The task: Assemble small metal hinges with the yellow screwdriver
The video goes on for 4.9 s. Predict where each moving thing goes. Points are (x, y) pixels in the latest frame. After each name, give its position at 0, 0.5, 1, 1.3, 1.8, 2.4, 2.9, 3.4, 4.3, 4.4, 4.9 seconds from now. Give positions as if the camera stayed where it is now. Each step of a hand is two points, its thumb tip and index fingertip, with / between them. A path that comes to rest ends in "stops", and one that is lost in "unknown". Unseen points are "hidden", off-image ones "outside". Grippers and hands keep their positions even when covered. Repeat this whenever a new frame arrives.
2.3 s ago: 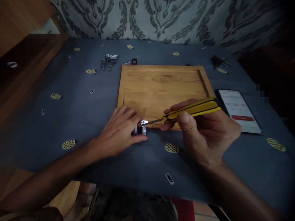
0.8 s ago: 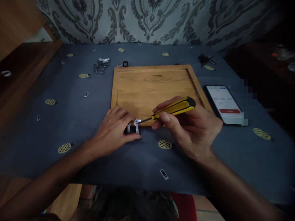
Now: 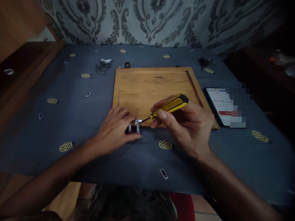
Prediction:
yellow and black screwdriver: (166, 108) (151, 101) (153, 106) (153, 104) (154, 107) (159, 104) (169, 102) (165, 104) (158, 99) (157, 99) (165, 102)
right hand: (152, 112)/(154, 113) (139, 105)/(144, 100) (149, 105)/(154, 105) (156, 103)/(151, 92) (153, 107)/(153, 95) (155, 108)/(152, 100) (163, 103)/(162, 107) (158, 106)/(159, 109) (145, 105)/(161, 101) (144, 105)/(160, 100) (157, 108)/(162, 107)

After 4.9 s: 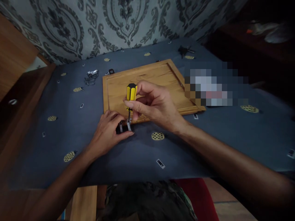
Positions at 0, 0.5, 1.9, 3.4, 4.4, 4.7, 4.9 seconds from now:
yellow and black screwdriver: (131, 99) (131, 100) (136, 95) (128, 104) (133, 99) (131, 101) (130, 102)
right hand: (121, 105)/(134, 103) (121, 105)/(133, 104) (127, 97)/(131, 97) (120, 115)/(131, 110) (120, 106)/(136, 105) (122, 109)/(129, 105) (122, 110)/(128, 111)

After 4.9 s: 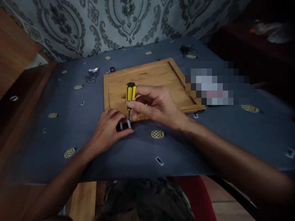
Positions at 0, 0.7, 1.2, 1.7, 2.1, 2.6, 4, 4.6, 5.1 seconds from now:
yellow and black screwdriver: (130, 99) (131, 102) (137, 94) (134, 97) (131, 100) (134, 102) (134, 99) (138, 97) (137, 98)
right hand: (123, 107)/(128, 107) (119, 112)/(134, 109) (124, 98)/(138, 100) (122, 104)/(136, 104) (121, 109)/(133, 109) (119, 109)/(139, 107) (122, 107)/(131, 107) (125, 100)/(140, 106) (124, 101)/(141, 107)

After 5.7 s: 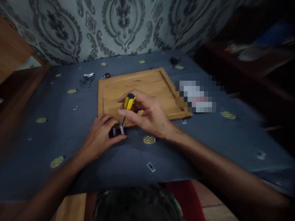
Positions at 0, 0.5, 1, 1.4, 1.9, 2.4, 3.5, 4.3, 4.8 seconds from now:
yellow and black screwdriver: (128, 106) (127, 108) (123, 110) (123, 111) (123, 111) (125, 109) (127, 106) (124, 107) (134, 100)
right hand: (112, 113)/(123, 111) (118, 110)/(116, 105) (112, 114)/(117, 112) (110, 117)/(127, 111) (115, 113)/(120, 112) (116, 112)/(122, 111) (118, 107)/(126, 110) (113, 116)/(125, 112) (120, 104)/(136, 104)

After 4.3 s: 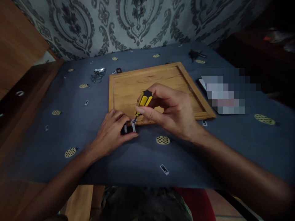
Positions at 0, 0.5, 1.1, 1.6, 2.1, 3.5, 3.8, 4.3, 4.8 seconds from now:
yellow and black screwdriver: (143, 103) (158, 94) (146, 101) (144, 104) (143, 106) (145, 105) (146, 104) (143, 108) (165, 97)
right hand: (131, 113)/(143, 109) (141, 99)/(158, 100) (134, 107)/(146, 107) (131, 112)/(142, 108) (129, 113)/(146, 113) (134, 109)/(147, 113) (134, 113)/(131, 104) (130, 114)/(138, 112) (156, 91)/(163, 96)

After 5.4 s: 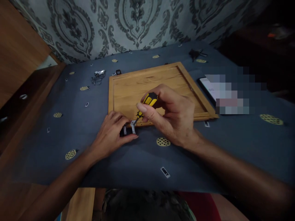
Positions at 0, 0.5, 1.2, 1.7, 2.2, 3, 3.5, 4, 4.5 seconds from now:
yellow and black screwdriver: (146, 106) (146, 107) (145, 111) (145, 106) (150, 102) (144, 106) (141, 108) (141, 107) (142, 106)
left hand: (136, 134)/(131, 124) (136, 134)/(134, 121) (136, 133)/(133, 122) (136, 133)/(132, 122) (137, 133)/(131, 124) (136, 133)/(132, 123) (136, 133)/(133, 121) (131, 130)/(122, 108) (133, 135)/(129, 119)
right hand: (135, 106)/(143, 108) (133, 113)/(139, 112) (131, 117)/(138, 119) (129, 110)/(145, 117) (136, 101)/(147, 111) (131, 111)/(136, 111) (130, 115)/(141, 116) (130, 114)/(142, 114) (132, 114)/(143, 113)

